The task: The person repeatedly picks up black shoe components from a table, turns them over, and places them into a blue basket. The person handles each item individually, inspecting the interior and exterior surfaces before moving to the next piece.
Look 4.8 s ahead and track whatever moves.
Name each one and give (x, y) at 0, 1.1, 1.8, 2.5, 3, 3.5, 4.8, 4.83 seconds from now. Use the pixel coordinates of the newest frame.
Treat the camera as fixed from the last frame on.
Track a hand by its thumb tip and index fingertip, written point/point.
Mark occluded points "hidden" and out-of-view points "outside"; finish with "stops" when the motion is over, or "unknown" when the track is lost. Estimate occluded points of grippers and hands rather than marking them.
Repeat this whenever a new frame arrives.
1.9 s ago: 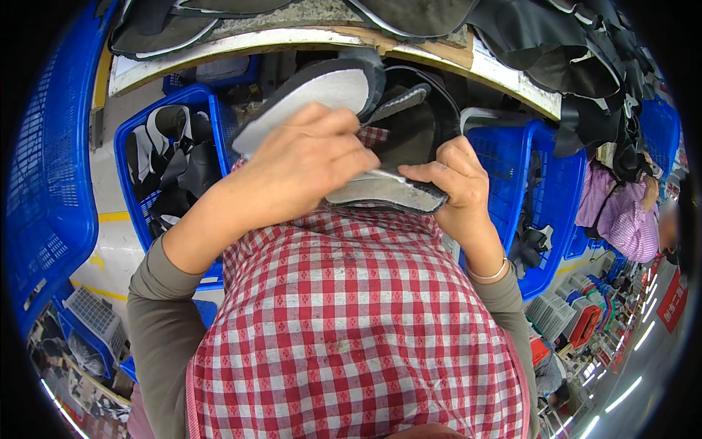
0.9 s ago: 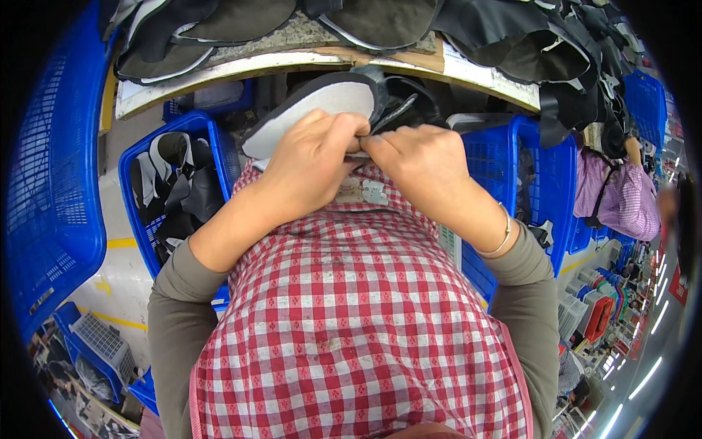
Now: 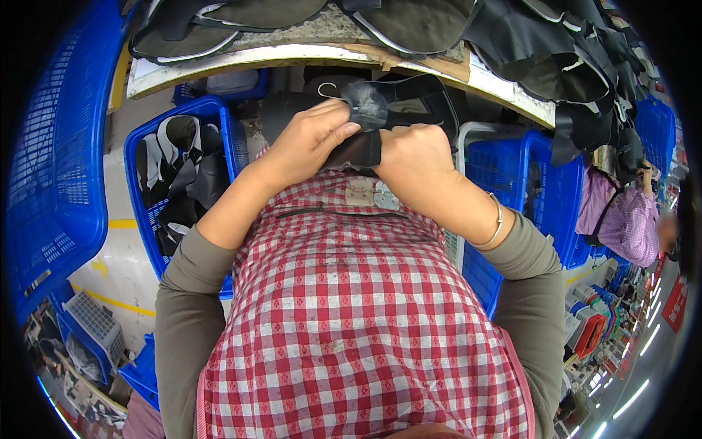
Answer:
black leather shoe upper: (362, 126) (360, 141) (356, 152) (358, 154) stops
left hand: (353, 132)/(350, 123) (330, 148)/(347, 144) (353, 138)/(360, 132) (352, 143)/(360, 134) (339, 158)/(340, 145) (365, 158)/(372, 148) (367, 152)/(379, 133) (369, 148)/(379, 133)
right hand: (382, 162)/(383, 162) (380, 146)/(373, 128) (382, 152)/(395, 133) (381, 148)/(396, 132) (393, 151)/(398, 128) (390, 154)/(397, 131) (389, 150)/(408, 144) (387, 150)/(410, 142)

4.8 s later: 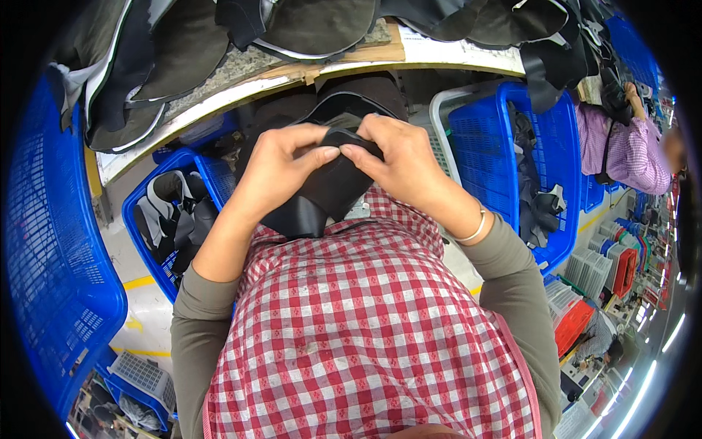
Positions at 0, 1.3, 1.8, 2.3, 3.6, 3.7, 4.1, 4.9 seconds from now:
black leather shoe upper: (327, 168) (103, 125) (46, 157) stops
black leather shoe upper: hidden hidden (108, 42) (200, 78) (291, 172) (287, 170) (306, 149) (295, 125)
left hand: (329, 157)/(335, 139) (44, 229)/(31, 220) (67, 87)/(72, 76) (196, 111)/(173, 96) (269, 240)/(245, 186) (285, 225)/(270, 183) (316, 224)/(303, 159) (305, 140)/(299, 110)
right hand: (344, 155)/(364, 139) (335, 96)/(342, 28) (294, 141)/(290, 136) (274, 58)/(284, 4) (361, 138)/(337, 122) (360, 136)/(340, 119) (374, 129)/(368, 109) (372, 103)/(371, 87)

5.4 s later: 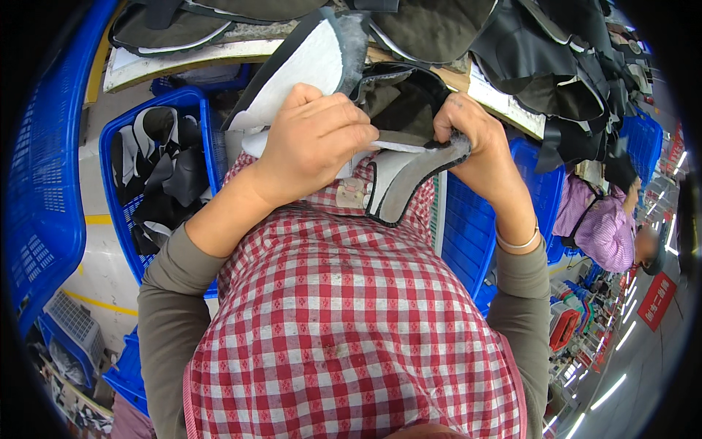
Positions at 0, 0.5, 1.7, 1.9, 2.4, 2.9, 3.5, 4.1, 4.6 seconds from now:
black leather shoe upper: (362, 110) (364, 130) (364, 116) (370, 118) (383, 114) (367, 92) (367, 131) (353, 156) (331, 144)
left hand: (366, 147)/(371, 134) (367, 180)/(374, 173) (369, 169)/(425, 136) (350, 173)/(400, 114) (384, 79)/(397, 68) (355, 120)/(352, 113) (376, 108)/(387, 77) (358, 138)/(355, 132) (337, 192)/(317, 126)
right hand: (434, 151)/(452, 135) (428, 168)/(424, 147) (417, 181)/(412, 159) (400, 178)/(393, 158) (397, 135)/(390, 119) (399, 101)/(401, 85) (370, 134)/(380, 122) (361, 186)/(357, 183) (339, 185)/(338, 169)

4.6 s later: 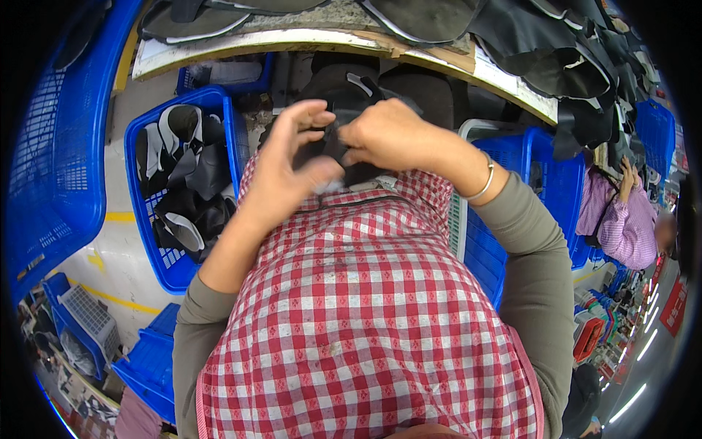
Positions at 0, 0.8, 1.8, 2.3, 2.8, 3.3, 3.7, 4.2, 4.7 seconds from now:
black leather shoe upper: (342, 123) (342, 123) (351, 124) (354, 125) (351, 131) (339, 137) (337, 133) (341, 131) (343, 132)
left hand: (345, 158)/(325, 100) (319, 110)/(326, 100) (347, 113)/(354, 107) (346, 117)/(354, 111) (333, 130)/(335, 121) (346, 148)/(352, 138) (350, 144)/(351, 132) (353, 140)/(353, 120) (353, 147)/(359, 120)
right hand: (352, 163)/(351, 147) (366, 131)/(362, 111) (371, 128)/(387, 113) (373, 130)/(388, 116) (396, 133)/(415, 114) (385, 142)/(387, 118) (385, 141)/(388, 116) (386, 129)/(394, 114) (394, 124)/(403, 105)

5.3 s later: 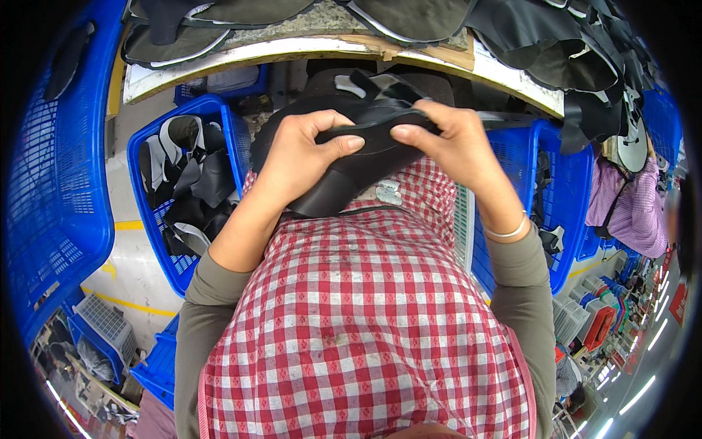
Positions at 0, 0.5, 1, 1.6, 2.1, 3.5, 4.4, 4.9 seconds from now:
black leather shoe upper: (351, 140) (365, 144) (495, 4) outside outside (334, 23) outside outside
right hand: (394, 131)/(398, 118) (406, 132)/(411, 128) (548, 61)/(559, 46) (409, 34)/(411, 30) (353, 35)/(362, 33) (371, 156)/(362, 125) outside outside

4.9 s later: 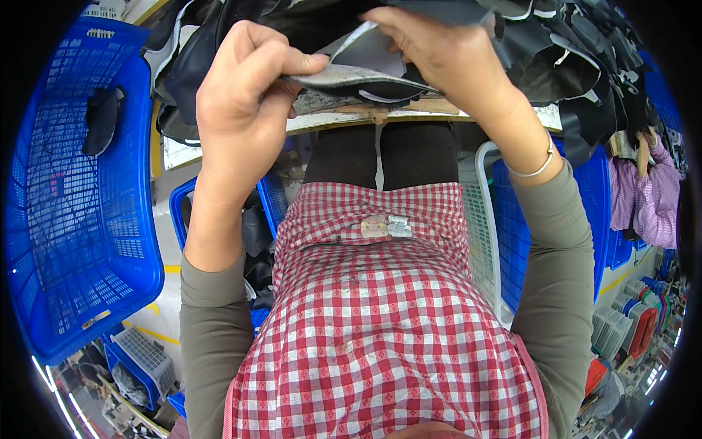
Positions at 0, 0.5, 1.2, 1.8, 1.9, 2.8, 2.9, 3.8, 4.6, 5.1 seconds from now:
black leather shoe upper: (346, 49) (354, 69) (352, 101) (404, 16) outside (367, 3) (367, 4) (368, 168) (397, 180) (396, 189)
left hand: (294, 80)/(317, 64) (311, 113)/(327, 92) (315, 150)/(319, 131) (311, 64)/(304, 8) (344, 92)/(370, 41) (336, 38)/(362, 32) (344, 39)/(373, 36) (280, 170)/(282, 161) (328, 214)/(338, 185) (373, 208)/(378, 201)
right hand: (393, 41)/(378, 22) (400, 103)/(383, 86) (396, 143)/(380, 126) (382, 3)/outside outside (406, 28)/(399, 25) (410, 30)/(401, 27) (438, 230)/(466, 219) (412, 225)/(408, 221) (390, 218)/(401, 209)

